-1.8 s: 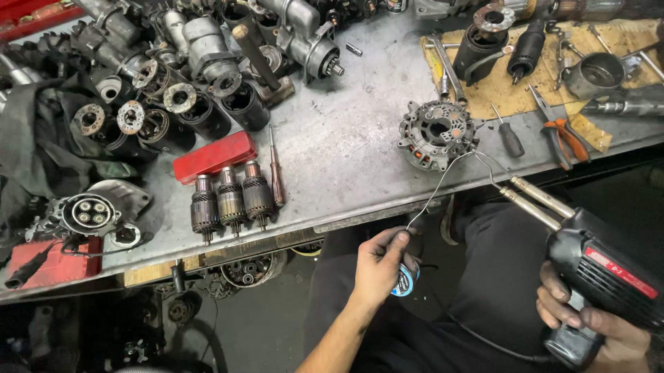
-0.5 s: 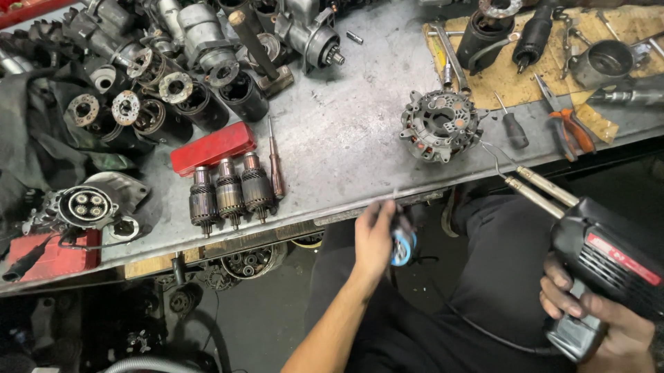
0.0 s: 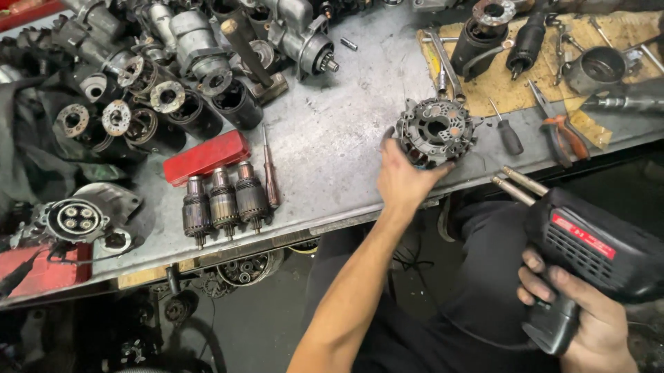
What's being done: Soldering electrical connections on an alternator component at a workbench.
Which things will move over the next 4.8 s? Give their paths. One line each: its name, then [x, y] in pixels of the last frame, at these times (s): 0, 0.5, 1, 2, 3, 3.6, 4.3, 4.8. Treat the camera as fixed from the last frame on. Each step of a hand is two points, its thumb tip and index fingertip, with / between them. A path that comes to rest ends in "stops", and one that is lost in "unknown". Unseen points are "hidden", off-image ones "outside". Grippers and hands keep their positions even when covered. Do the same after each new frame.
black soldering gun: [586, 249] [568, 261] [529, 268] stops
blue spool of solder wire: [384, 245] [376, 262] [367, 281] [385, 298] [384, 295] stops
round alternator housing: [436, 132] [415, 154] [409, 159] stops
left hand: [451, 167]/[393, 132] [418, 194]/[379, 165] [357, 247]/[354, 229] [375, 259]/[380, 237] [376, 260]/[382, 238] [374, 258]/[380, 236] stops
right hand: [558, 281]/[543, 232] [546, 298]/[531, 241] [505, 309]/[497, 254] [512, 309]/[497, 265] [506, 310]/[495, 256] [510, 309]/[496, 263] stops

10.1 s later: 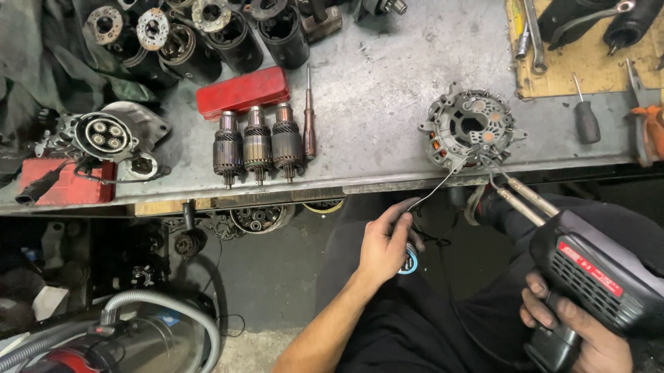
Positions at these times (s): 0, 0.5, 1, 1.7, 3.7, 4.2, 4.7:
black soldering gun: [590, 273] [588, 269] [589, 267] [587, 266] hidden hidden [607, 283]
blue spool of solder wire: [409, 258] [411, 257] [411, 256] [412, 254] [402, 234] stops
left hand: [407, 219]/[419, 202] [409, 218]/[421, 201] [409, 216]/[421, 201] [411, 216]/[422, 200] [396, 198]/[410, 187] [400, 199]/[413, 189] [401, 201]/[412, 190]

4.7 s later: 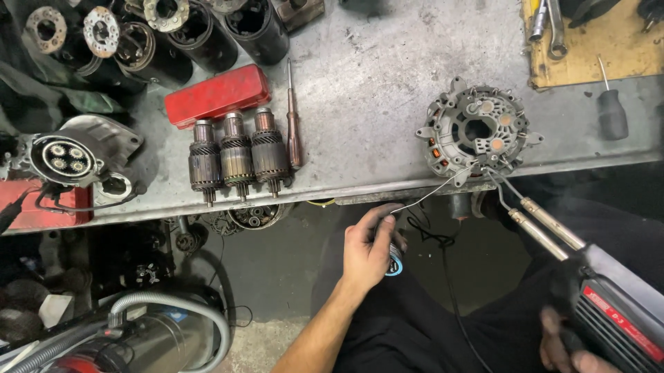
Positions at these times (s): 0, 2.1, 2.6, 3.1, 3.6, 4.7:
black soldering gun: [616, 314] hidden hidden [648, 315] [626, 324] [608, 317]
blue spool of solder wire: [394, 260] [354, 198] [373, 224] [389, 240] [388, 251] [389, 253]
left hand: [390, 222]/[402, 208] [333, 168]/[348, 168] [369, 182]/[372, 186] [381, 197]/[385, 201] [380, 213]/[379, 211] [381, 212]/[380, 209]

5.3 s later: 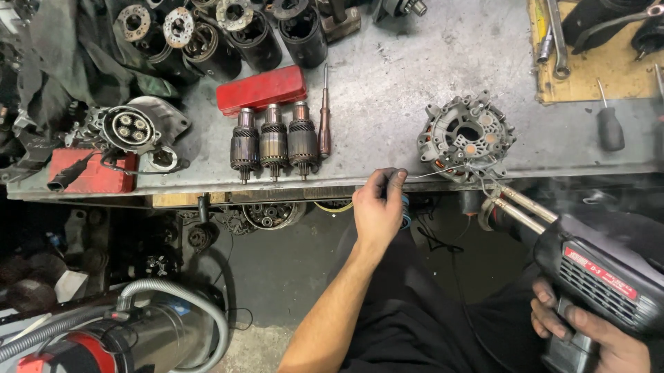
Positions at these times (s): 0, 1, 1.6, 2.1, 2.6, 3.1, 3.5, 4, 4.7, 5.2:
right hand: [573, 319]/[558, 254] [574, 318]/[561, 254] [567, 317]/[551, 259] [570, 320]/[557, 258] [570, 318]/[552, 259] [576, 318]/[565, 253] [575, 320]/[565, 249] [573, 319]/[556, 257] [574, 318]/[562, 254] [588, 317]/[579, 244]

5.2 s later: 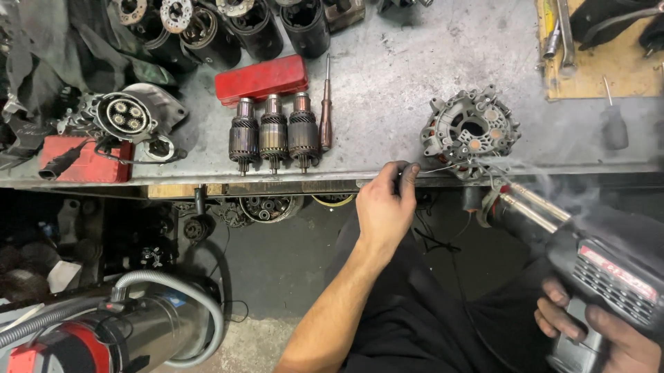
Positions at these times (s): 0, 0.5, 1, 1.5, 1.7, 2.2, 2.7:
right hand: [592, 317]/[584, 243] [586, 315]/[561, 255] [587, 310]/[569, 250] [581, 310]/[560, 253] [582, 312]/[556, 254] [583, 313]/[569, 246] [581, 313]/[565, 248]

